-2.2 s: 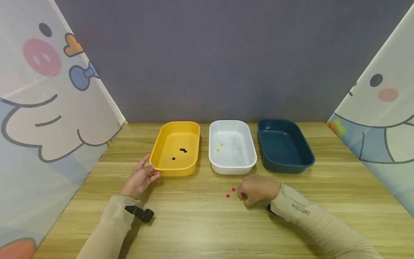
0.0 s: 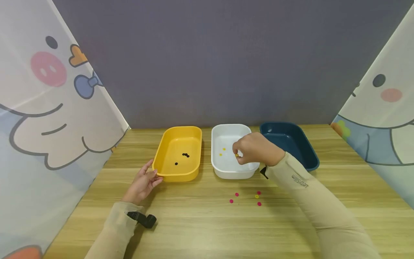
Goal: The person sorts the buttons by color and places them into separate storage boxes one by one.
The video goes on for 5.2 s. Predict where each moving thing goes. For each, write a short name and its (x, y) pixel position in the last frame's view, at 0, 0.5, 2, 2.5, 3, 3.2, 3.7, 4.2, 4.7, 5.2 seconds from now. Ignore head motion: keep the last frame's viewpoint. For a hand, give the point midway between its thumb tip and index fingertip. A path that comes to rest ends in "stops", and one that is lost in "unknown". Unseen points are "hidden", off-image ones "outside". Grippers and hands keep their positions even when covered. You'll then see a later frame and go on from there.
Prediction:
small yellow button: (236, 155) (228, 149) hidden hidden hidden hidden (223, 155) stops
right hand: (239, 158) (231, 151) (230, 145) (225, 146) (226, 152) (226, 152) (223, 147) (225, 157) (236, 169) (253, 180)

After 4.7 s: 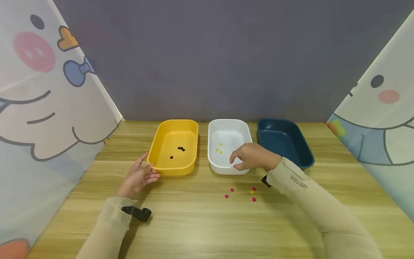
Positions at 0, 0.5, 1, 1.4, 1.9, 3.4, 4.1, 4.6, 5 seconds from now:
small yellow button: (252, 192) (252, 192) (252, 192) (252, 192) (252, 192) (251, 193) (249, 193) (248, 187) (247, 183)
right hand: (234, 168) (251, 180) (254, 188) (255, 194) (256, 196) (257, 197) (257, 196) stops

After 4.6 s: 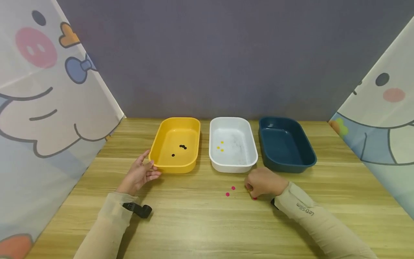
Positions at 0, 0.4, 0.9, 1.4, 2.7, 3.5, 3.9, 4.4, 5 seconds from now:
small yellow button: (249, 186) (248, 181) (247, 175) (239, 164) (233, 156) hidden hidden hidden hidden
right hand: (258, 194) (257, 192) (252, 179) (243, 166) (234, 157) (228, 146) (224, 137) (221, 133) (224, 134)

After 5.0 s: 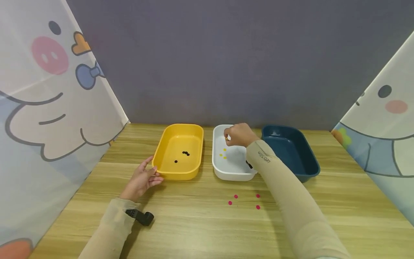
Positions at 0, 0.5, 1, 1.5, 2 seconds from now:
right hand: (227, 141) (229, 145) (230, 150) (231, 153) (231, 154)

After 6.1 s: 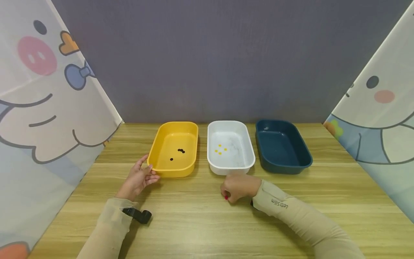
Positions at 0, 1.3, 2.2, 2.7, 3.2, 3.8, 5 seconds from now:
small pink button: (226, 197) (225, 196) (227, 189) (229, 182) (233, 179) (250, 178) (272, 160)
right hand: (231, 203) (230, 201) (231, 194) (233, 188) (236, 184) (254, 182) (277, 164)

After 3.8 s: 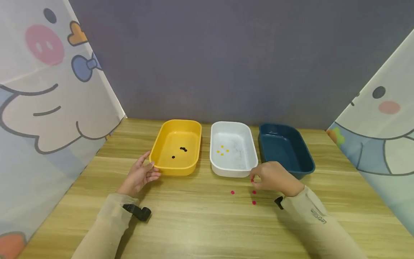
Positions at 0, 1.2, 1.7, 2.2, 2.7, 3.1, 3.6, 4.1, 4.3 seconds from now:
small pink button: (252, 181) (276, 164) (279, 143) (278, 128) (275, 128) (272, 134) (272, 139) (272, 143) (272, 144)
right hand: (256, 184) (280, 167) (282, 147) (283, 129) (280, 131) (276, 136) (276, 142) (274, 148) (275, 150)

